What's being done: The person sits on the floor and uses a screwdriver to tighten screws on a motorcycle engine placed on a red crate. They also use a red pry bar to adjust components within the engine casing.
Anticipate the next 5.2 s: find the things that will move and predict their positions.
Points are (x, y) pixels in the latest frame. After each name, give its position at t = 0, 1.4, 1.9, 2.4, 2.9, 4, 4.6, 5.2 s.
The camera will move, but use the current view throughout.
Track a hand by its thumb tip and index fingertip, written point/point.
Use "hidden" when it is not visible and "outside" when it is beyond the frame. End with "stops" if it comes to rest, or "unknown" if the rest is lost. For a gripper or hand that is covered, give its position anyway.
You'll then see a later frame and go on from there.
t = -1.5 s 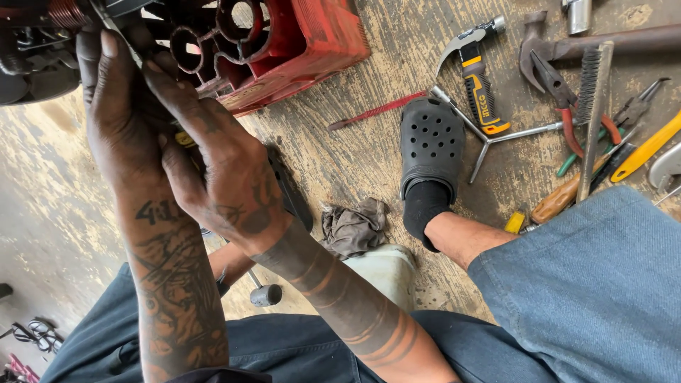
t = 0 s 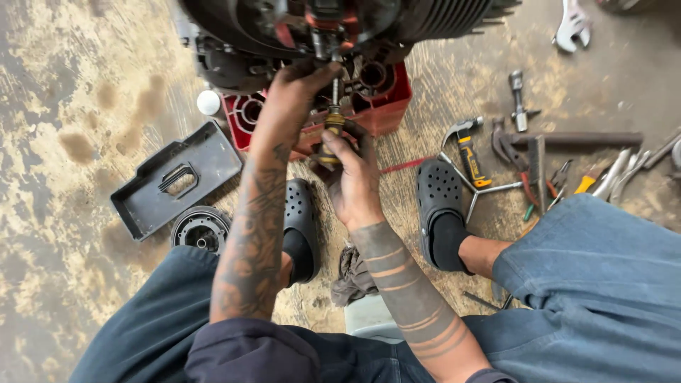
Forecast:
yellow and black screwdriver: (334, 115) (338, 116) (343, 113) stops
left hand: (338, 64)/(339, 60) (339, 120)/(326, 91) (350, 122)/(330, 91) (352, 114)/(342, 94) (351, 118)/(328, 89) (354, 117)/(348, 101) (354, 118)/(347, 118) (350, 112)/(343, 89)
right hand: (327, 136)/(339, 123) (347, 145)/(339, 142) (354, 141)/(349, 148) (368, 132)/(341, 136) (363, 117)/(341, 123) (381, 106)/(353, 113) (359, 111)/(353, 116) (360, 109)/(353, 115)

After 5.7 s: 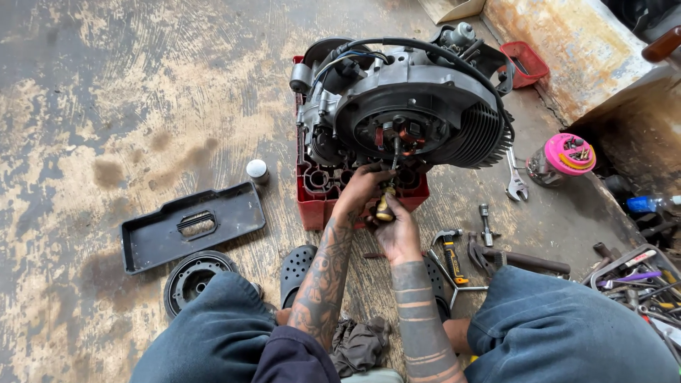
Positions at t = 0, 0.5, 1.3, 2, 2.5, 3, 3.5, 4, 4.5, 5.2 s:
yellow and black screwdriver: (390, 187) (391, 187) (390, 185) (389, 188) (392, 180) (389, 180) (391, 181) (373, 190) (334, 179) (330, 172)
left hand: (397, 169)/(391, 165) (398, 167)/(396, 171) (390, 178)/(389, 181) (393, 167)/(390, 171) (396, 167)/(394, 174) (398, 175)/(397, 173) (397, 173)/(394, 170) (387, 186)/(384, 184) (327, 162)/(335, 155) (336, 159)/(336, 150)
right hand: (387, 191)/(384, 195) (384, 187)/(398, 186) (397, 189)/(395, 180) (398, 187)/(387, 190) (384, 187)/(397, 174) (388, 179)/(393, 171) (392, 183)/(394, 174) (372, 200)/(376, 191) (338, 188)/(343, 171) (329, 176)/(329, 167)

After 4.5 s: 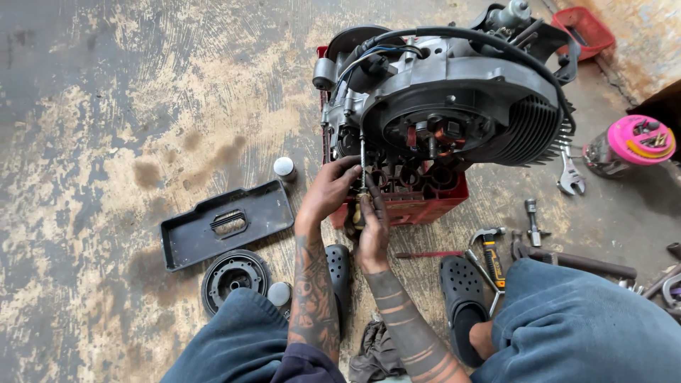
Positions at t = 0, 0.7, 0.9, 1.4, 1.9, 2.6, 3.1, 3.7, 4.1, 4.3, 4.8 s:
yellow and black screwdriver: (363, 185) (358, 178) (366, 178) (363, 178) (359, 177) (365, 177) (343, 180) (356, 178) (359, 180) stops
left hand: (355, 167)/(363, 157) (365, 165)/(365, 154) (368, 165)/(364, 156) (364, 157)/(364, 153) (373, 157)/(377, 157) (389, 173)/(366, 179) (357, 169)/(353, 168) (368, 166)/(365, 173) (369, 168)/(363, 170) (368, 164)/(363, 164) (364, 169)/(361, 169)
right hand: (367, 196)/(372, 176) (356, 182)/(357, 171) (377, 185)/(364, 191) (370, 196)/(357, 199) (365, 206)/(346, 212) (350, 207)/(360, 203) (357, 205)/(327, 204) (371, 189)/(358, 198) (377, 193)/(350, 199) (366, 204)/(341, 201) (373, 199)/(350, 201)

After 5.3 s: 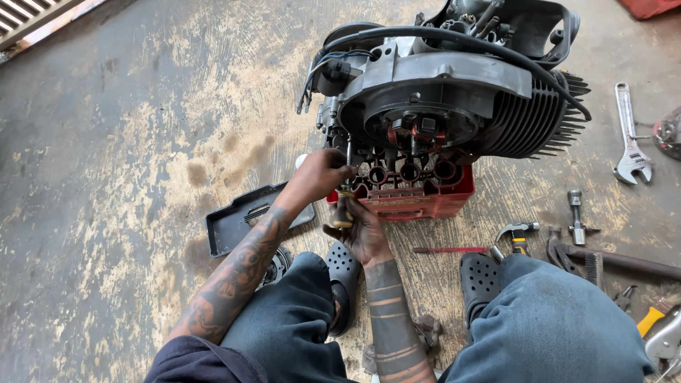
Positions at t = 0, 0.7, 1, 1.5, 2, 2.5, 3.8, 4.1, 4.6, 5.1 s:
yellow and black screwdriver: (346, 183) (345, 184) (350, 184) (352, 191) (359, 186) (363, 190) (513, 261) (510, 250) (507, 242) (464, 196)
left hand: (355, 172)/(349, 165) (350, 167)/(352, 166) (351, 170)/(350, 171) (350, 144)/(346, 142) (351, 145)/(347, 147) (355, 177)/(359, 164) (426, 120)/(423, 110) (441, 92)/(440, 79) (446, 92)/(438, 84) (448, 91)/(440, 85)
right hand: (351, 203)/(340, 201) (359, 197)/(339, 200) (359, 194)/(347, 199) (353, 197)/(352, 194) (350, 193)/(361, 193) (356, 201)/(364, 194) (501, 284)/(501, 252) (500, 271)/(500, 244) (498, 263)/(496, 239) (459, 218)/(461, 177)

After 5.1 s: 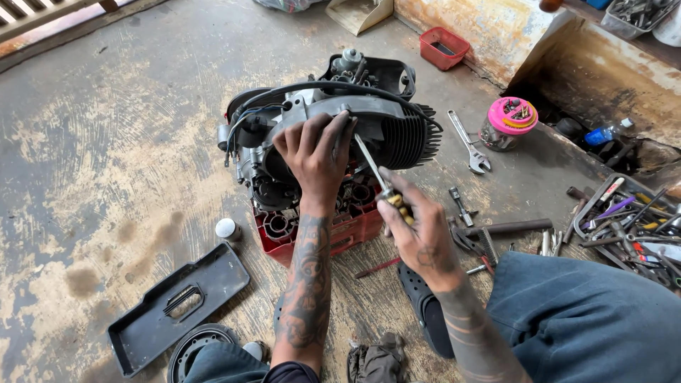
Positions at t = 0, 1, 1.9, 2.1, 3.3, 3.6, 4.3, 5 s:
yellow and black screwdriver: (385, 187) (371, 171) (363, 171) (366, 170) (350, 171) (361, 169) (353, 171) (353, 167)
small metal screw: (347, 111) (344, 105) (341, 113) (342, 115) (344, 106) (342, 102) stops
left hand: (351, 119)/(345, 115) (344, 117)/(347, 110) (336, 125)/(332, 112) (334, 137)/(330, 128) (362, 147)/(357, 148) (362, 175)/(363, 166) (387, 167)/(370, 176) (391, 171)/(370, 169)
right hand: (388, 204)/(379, 176) (367, 177)/(356, 148) (375, 173)/(357, 159) (379, 172)/(363, 177) (337, 220)/(343, 178) (386, 207)/(367, 180) (363, 210)/(356, 197) (369, 206)/(356, 197)

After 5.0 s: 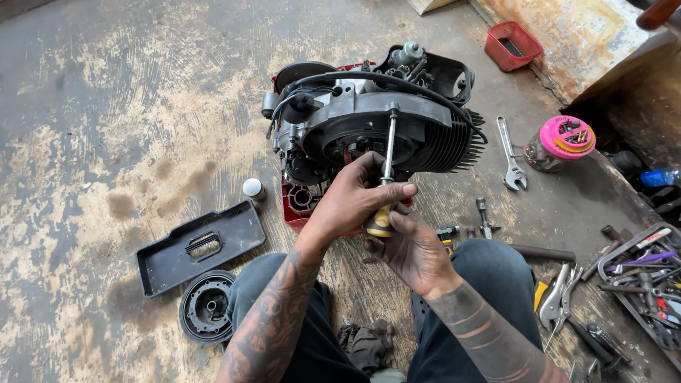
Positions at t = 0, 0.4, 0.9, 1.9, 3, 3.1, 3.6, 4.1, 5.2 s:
yellow and black screwdriver: (386, 178) (394, 178) (398, 178) (392, 179) (379, 177) (385, 183) (397, 189) (435, 187) (416, 186)
left hand: (423, 195)/(403, 185) (401, 190)/(408, 172) (415, 191)/(403, 174) (411, 193)/(391, 172) (408, 198)/(387, 174) (413, 201)/(388, 181) (396, 168)/(395, 151) (394, 127)/(392, 108) (390, 118)/(394, 113)
right hand: (393, 216)/(383, 204) (403, 209)/(389, 200) (415, 204)/(390, 210) (406, 204)/(387, 211) (398, 214)/(386, 210) (392, 216)/(386, 208) (394, 217)/(384, 214) (420, 220)/(409, 211) (408, 215)/(394, 208)

